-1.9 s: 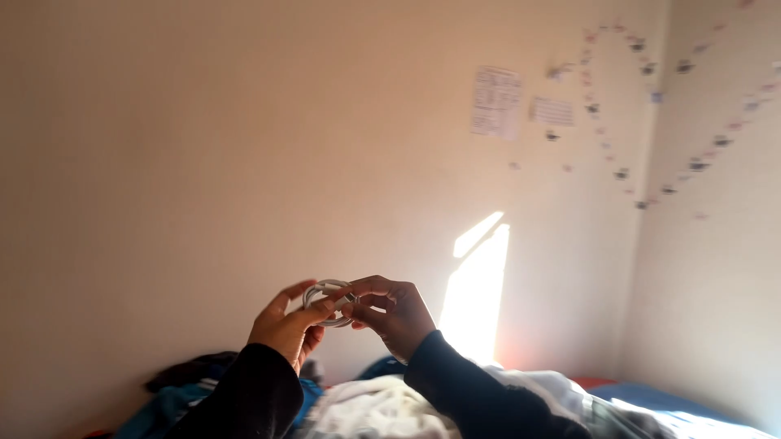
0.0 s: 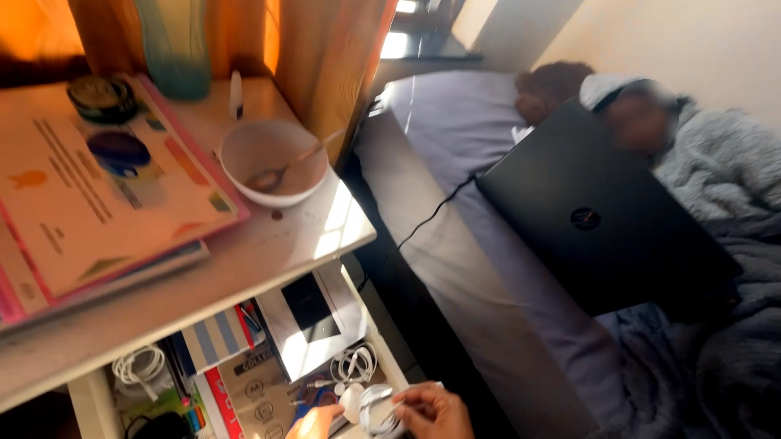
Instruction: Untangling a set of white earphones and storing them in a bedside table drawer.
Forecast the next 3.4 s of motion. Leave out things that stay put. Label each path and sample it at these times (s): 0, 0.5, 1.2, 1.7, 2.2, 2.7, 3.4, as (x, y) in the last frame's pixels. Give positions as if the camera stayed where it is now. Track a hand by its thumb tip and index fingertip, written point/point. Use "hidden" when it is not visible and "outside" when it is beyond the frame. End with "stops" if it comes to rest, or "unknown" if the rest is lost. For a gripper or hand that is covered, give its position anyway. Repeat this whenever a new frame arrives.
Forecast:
coiled white earphone cable: (381, 411) (390, 386) (389, 385) (398, 381) (419, 421) hidden hidden
white charger with coiled cable: (354, 377) (353, 390) (357, 409) (353, 398) outside hidden hidden
left hand: (339, 431)/(340, 408) (348, 427)/(375, 369) outside/(352, 392) outside/(375, 398) (372, 406)/(376, 368) (317, 328)/(292, 160) unknown
right hand: (400, 412)/(398, 403) (406, 386)/(402, 377) (397, 376)/(390, 371) (409, 363)/(411, 363) (419, 370)/(414, 366) (438, 285)/(430, 234) unknown

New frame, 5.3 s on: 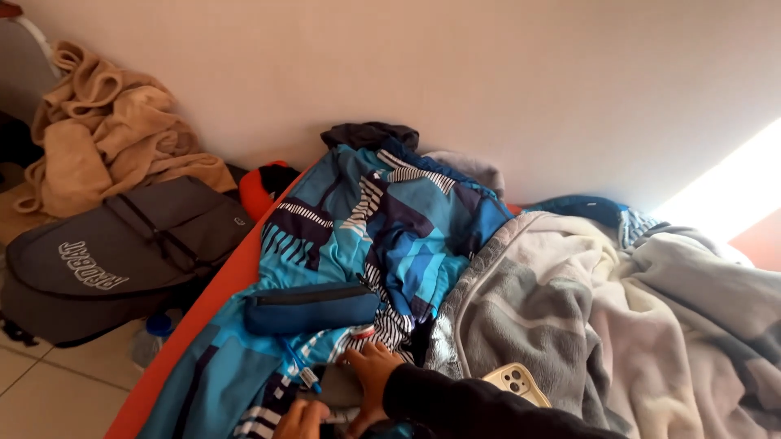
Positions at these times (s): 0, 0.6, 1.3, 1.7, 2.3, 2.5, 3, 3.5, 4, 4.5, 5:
dark leather card wallet: (340, 385) (393, 375) outside hidden hidden hidden hidden outside outside outside outside
left hand: (322, 420)/(325, 413) (357, 376)/(360, 358) outside outside unknown
right hand: (350, 433)/(341, 359) (417, 388)/(417, 345) unknown

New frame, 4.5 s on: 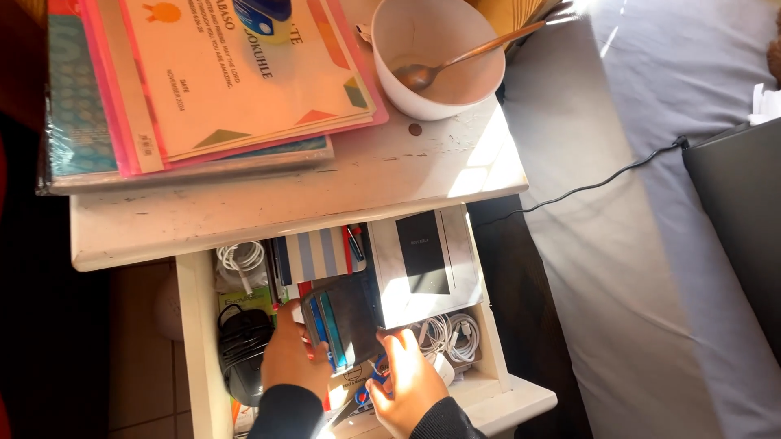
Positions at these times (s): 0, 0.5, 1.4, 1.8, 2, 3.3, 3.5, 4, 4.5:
dark leather card wallet: (342, 323) (345, 322) (366, 336) (366, 336) (366, 336) hidden hidden hidden hidden
left hand: (322, 349)/(297, 303) (322, 350)/(301, 287) (338, 334)/(333, 308) (342, 354)/(321, 282) (258, 324)/(148, 96) unknown
right hand: (368, 385)/(380, 335) (386, 401)/(384, 353) (368, 395)/(366, 353) (368, 390)/(373, 326) outside/(292, 167) unknown

